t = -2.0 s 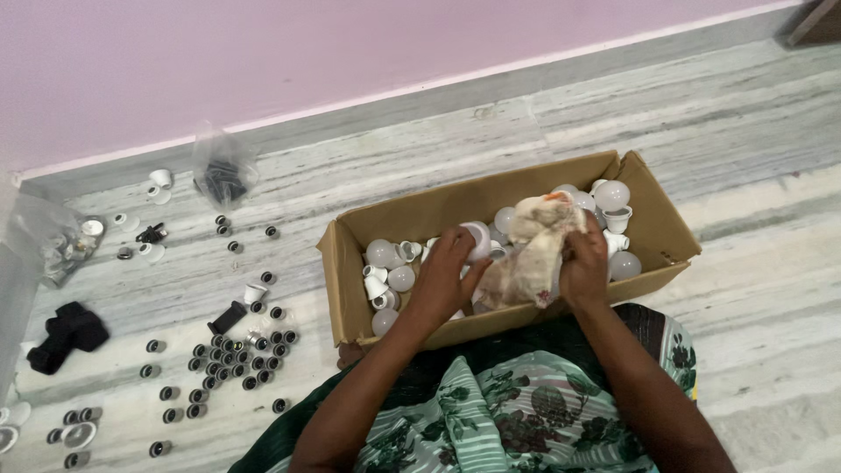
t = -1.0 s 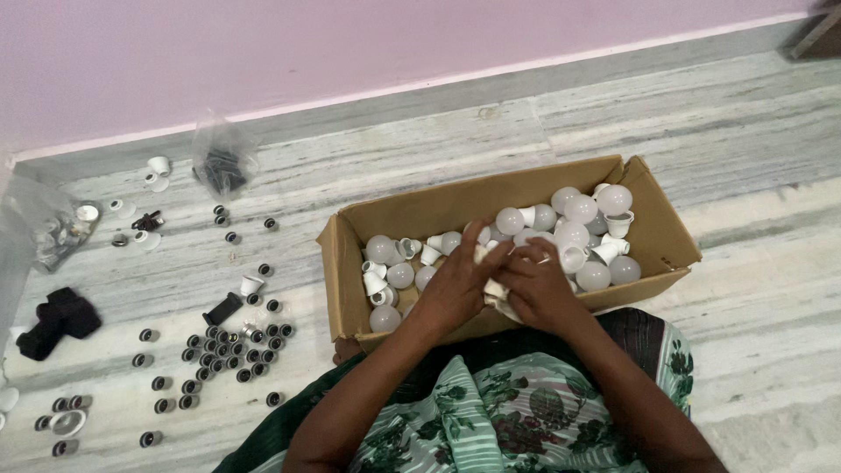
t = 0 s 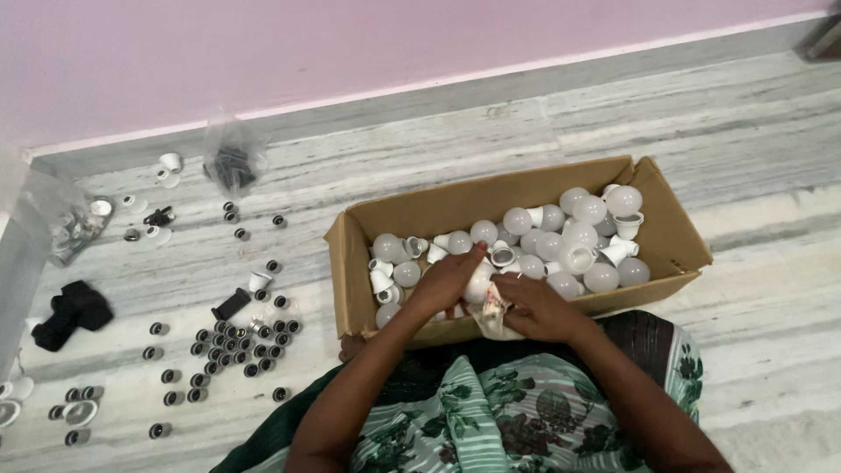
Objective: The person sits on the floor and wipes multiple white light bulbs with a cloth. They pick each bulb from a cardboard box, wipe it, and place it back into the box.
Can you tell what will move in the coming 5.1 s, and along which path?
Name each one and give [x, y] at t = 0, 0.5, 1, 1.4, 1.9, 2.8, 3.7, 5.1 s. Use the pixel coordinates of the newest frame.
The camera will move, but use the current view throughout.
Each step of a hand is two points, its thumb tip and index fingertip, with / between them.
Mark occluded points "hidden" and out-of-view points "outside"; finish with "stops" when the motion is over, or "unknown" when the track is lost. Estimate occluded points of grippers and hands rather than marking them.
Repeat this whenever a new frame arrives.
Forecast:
cream floral cloth: [495, 313] [499, 328] [500, 287] [559, 248] [611, 238] [589, 241] [516, 251] [506, 307]
white light bulb: [480, 281] [480, 288] [454, 241] [421, 245] [380, 250] stops
white light bulb: hidden hidden hidden hidden hidden hidden [532, 275] [483, 303]
left hand: [495, 257]/[483, 249] [488, 262]/[476, 299] [471, 240]/[450, 229] [383, 249]/[393, 228] [411, 275]/[418, 251] [470, 318]/[470, 307] [534, 312]/[566, 287] [486, 240]/[501, 229]
right hand: [506, 319]/[494, 288] [506, 322]/[495, 307] [528, 289]/[512, 260] [599, 234]/[611, 207] [682, 229]/[666, 196] [655, 235]/[633, 201] [547, 253]/[526, 241] [515, 328]/[495, 304]

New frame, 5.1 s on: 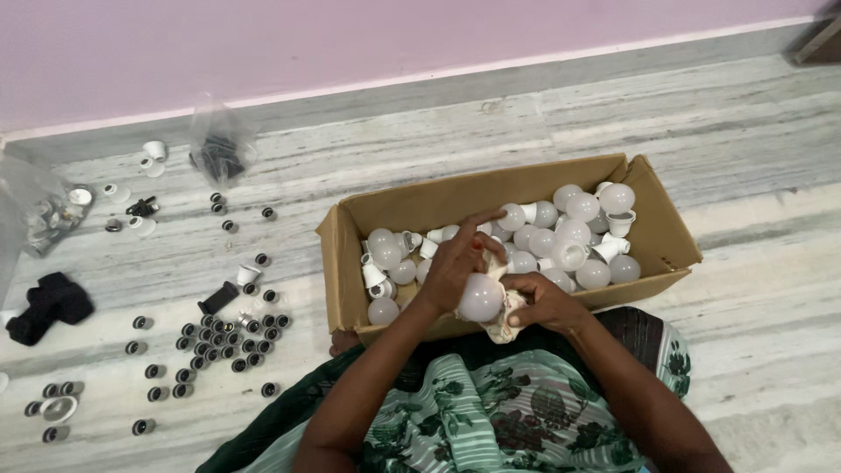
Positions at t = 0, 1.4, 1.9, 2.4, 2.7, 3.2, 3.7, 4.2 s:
cream floral cloth: [503, 302] [490, 293] [513, 307] [495, 282] [557, 247] [596, 245] [608, 243] [527, 234]
white light bulb: [481, 298] [480, 274] [512, 261] [467, 237] [427, 237] [371, 237] stops
left hand: [487, 235]/[502, 224] [491, 244]/[489, 276] [511, 293]/[530, 253] [477, 259]/[467, 217] [367, 246]/[378, 210] [403, 249]/[414, 222] [436, 247]/[437, 237] [469, 235]/[471, 237]
right hand: [512, 323]/[492, 298] [505, 305]/[491, 285] [530, 285]/[512, 254] [521, 269]/[514, 245] [593, 228]/[606, 199] [669, 229]/[681, 203] [657, 234]/[696, 197] [538, 273]/[537, 236]

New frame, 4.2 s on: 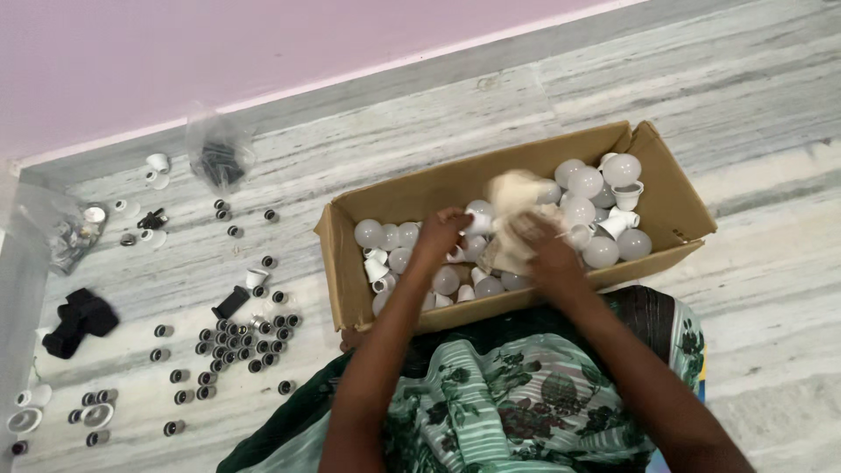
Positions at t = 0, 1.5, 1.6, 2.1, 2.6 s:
cream floral cloth: [519, 217] [543, 237] [536, 242] [511, 269] [510, 267]
white plastic bulb housing: [478, 222] [486, 228] [487, 231] [497, 235] [493, 236]
left hand: [465, 221]/[468, 222] [496, 247]/[480, 208] [496, 251]/[485, 199] [505, 243]/[492, 225] [500, 239]/[489, 232]
right hand: [534, 256]/[529, 219] [600, 205]/[572, 195] [568, 222]/[550, 209] [515, 272]/[500, 243] [508, 257]/[497, 242]

